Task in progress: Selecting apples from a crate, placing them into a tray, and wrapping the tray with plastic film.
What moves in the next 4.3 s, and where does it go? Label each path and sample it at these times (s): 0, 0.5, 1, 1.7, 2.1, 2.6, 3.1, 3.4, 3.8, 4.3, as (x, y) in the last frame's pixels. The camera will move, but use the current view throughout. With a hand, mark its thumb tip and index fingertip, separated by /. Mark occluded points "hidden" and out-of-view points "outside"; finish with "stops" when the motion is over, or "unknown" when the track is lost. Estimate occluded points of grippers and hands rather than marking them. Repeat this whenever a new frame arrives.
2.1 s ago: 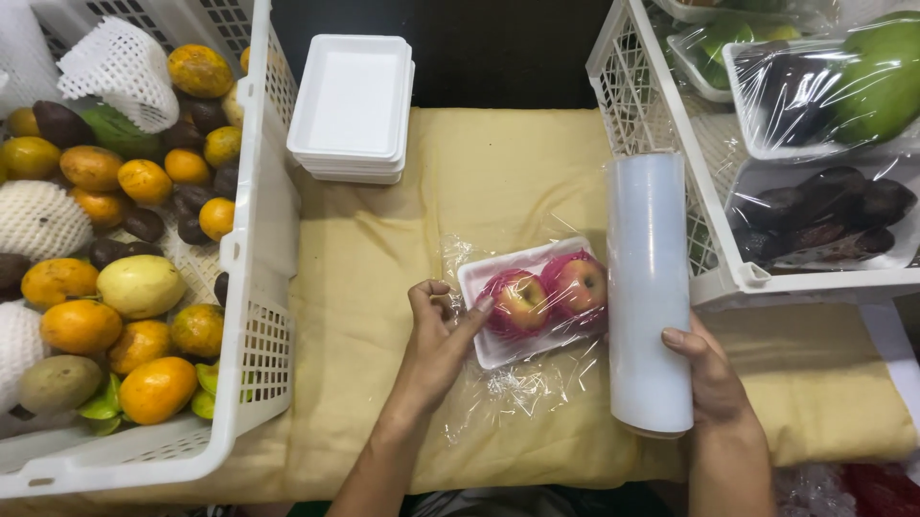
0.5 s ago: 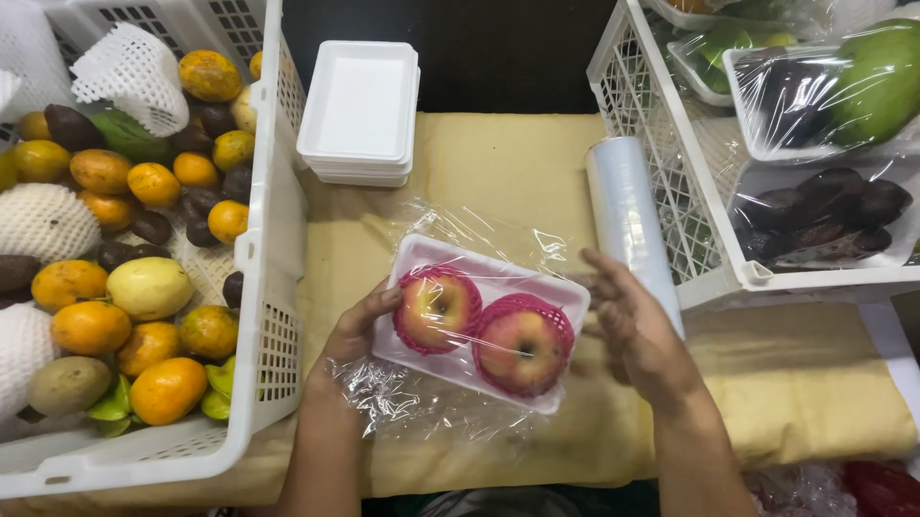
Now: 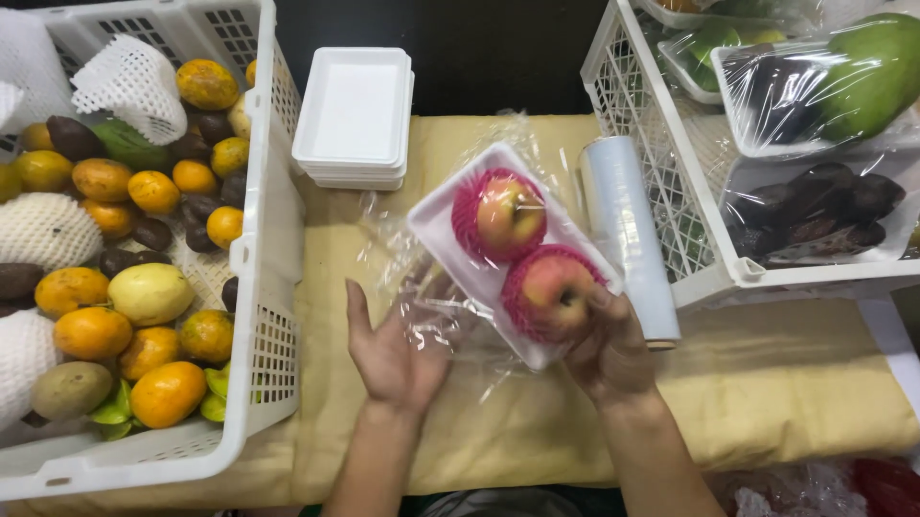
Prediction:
white foam tray of two apples with plastic film: (517, 256) (484, 241) (451, 223) (455, 229) (453, 226) (456, 233) (461, 233) (471, 232) (461, 233) (462, 237)
left hand: (352, 290)/(435, 261) (472, 319)/(474, 271) (411, 288)/(422, 245) (419, 293)/(433, 245) (415, 297)/(427, 251) (419, 303)/(433, 251) (423, 302)/(438, 254) (431, 292)/(446, 252) (398, 292)/(429, 253) (383, 276)/(423, 244)
right hand: (594, 282)/(564, 259) (523, 289)/(536, 244) (543, 271)/(548, 251) (518, 266)/(526, 248) (559, 257)/(543, 244) (535, 240)/(531, 248) (525, 241)/(506, 252) (527, 243)/(507, 250) (555, 221)/(560, 210) (552, 214)/(555, 207)

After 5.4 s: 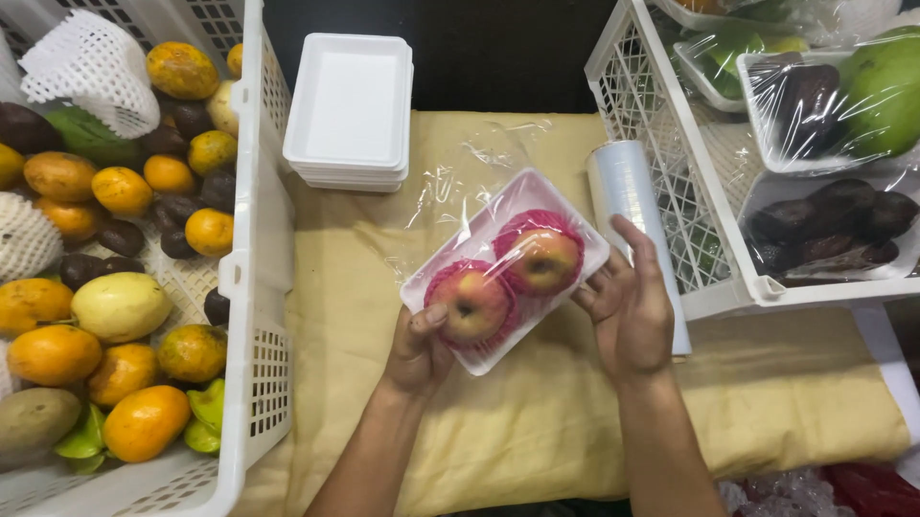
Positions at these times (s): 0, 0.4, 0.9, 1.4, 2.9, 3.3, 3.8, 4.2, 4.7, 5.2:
white foam tray of two apples with plastic film: (505, 270) (496, 258) (474, 262) (452, 296) (475, 330) (474, 325) (474, 327) (469, 319) (463, 318) (461, 318)
left hand: (444, 305)/(457, 259) (385, 280)/(435, 231) (422, 303)/(434, 245) (410, 294)/(424, 253) (457, 306)/(471, 276) (451, 290)/(467, 269) (465, 289)/(469, 268) (449, 279)/(459, 259) (443, 274)/(454, 258) (428, 269)/(451, 260)
right hand: (632, 251)/(602, 228) (596, 275)/(574, 261) (553, 317)/(545, 278) (625, 300)/(633, 267) (571, 235)/(584, 203) (587, 229)/(609, 213) (595, 242)/(607, 205) (580, 279)/(606, 236) (572, 320)/(581, 250) (582, 311)/(593, 256)

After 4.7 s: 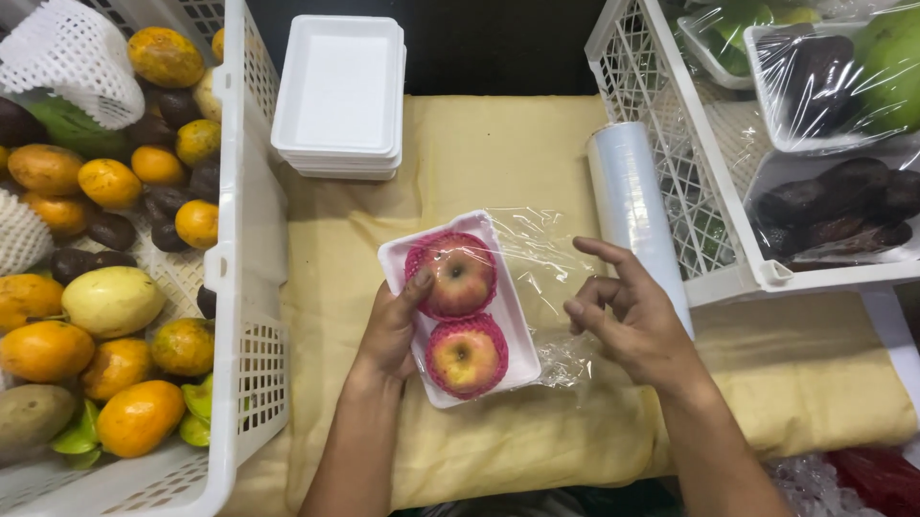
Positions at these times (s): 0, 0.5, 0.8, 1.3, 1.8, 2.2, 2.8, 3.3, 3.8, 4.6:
white foam tray of two apples with plastic film: (459, 309) (457, 309) (459, 298) (450, 288) (437, 282) (455, 288) (452, 292) (455, 295) (461, 297) (474, 323)
left hand: (437, 264)/(448, 246) (421, 259)/(445, 249) (432, 267)/(450, 250) (417, 262)/(433, 238) (397, 256)/(422, 229) (411, 270)/(443, 246) (419, 281)/(435, 246) (409, 283)/(436, 248) (397, 277)/(446, 246) (423, 283)/(465, 256)
right hand: (570, 309)/(579, 236) (581, 300)/(592, 243) (591, 303)/(622, 252) (580, 287)/(603, 247) (551, 320)/(573, 278) (498, 303)/(515, 286) (570, 259)/(567, 272) (543, 257)/(537, 270) (498, 283)/(508, 269) (524, 248)/(527, 241)

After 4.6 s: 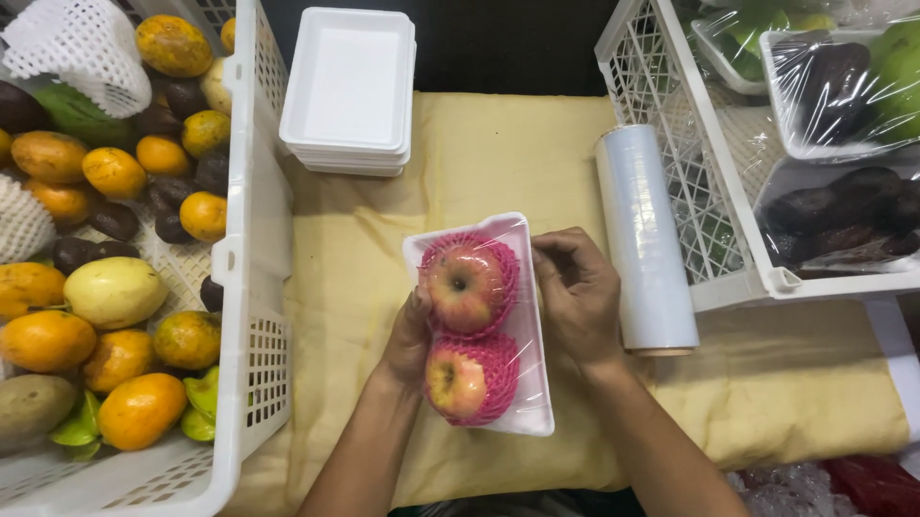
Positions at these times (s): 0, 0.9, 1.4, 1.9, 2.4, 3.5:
white foam tray of two apples with plastic film: (480, 325) (434, 257) (481, 253) (515, 270) (512, 275) outside
left hand: (430, 283)/(472, 257) (373, 264)/(396, 225) (434, 274)/(447, 237) (410, 247)/(462, 225) (428, 251)/(463, 240) (824, 201)/(783, 142)
right hand: (533, 250)/(536, 242) (537, 325)/(516, 284) (581, 265)/(522, 251) (610, 233)/(565, 240) (601, 238)/(559, 255) outside

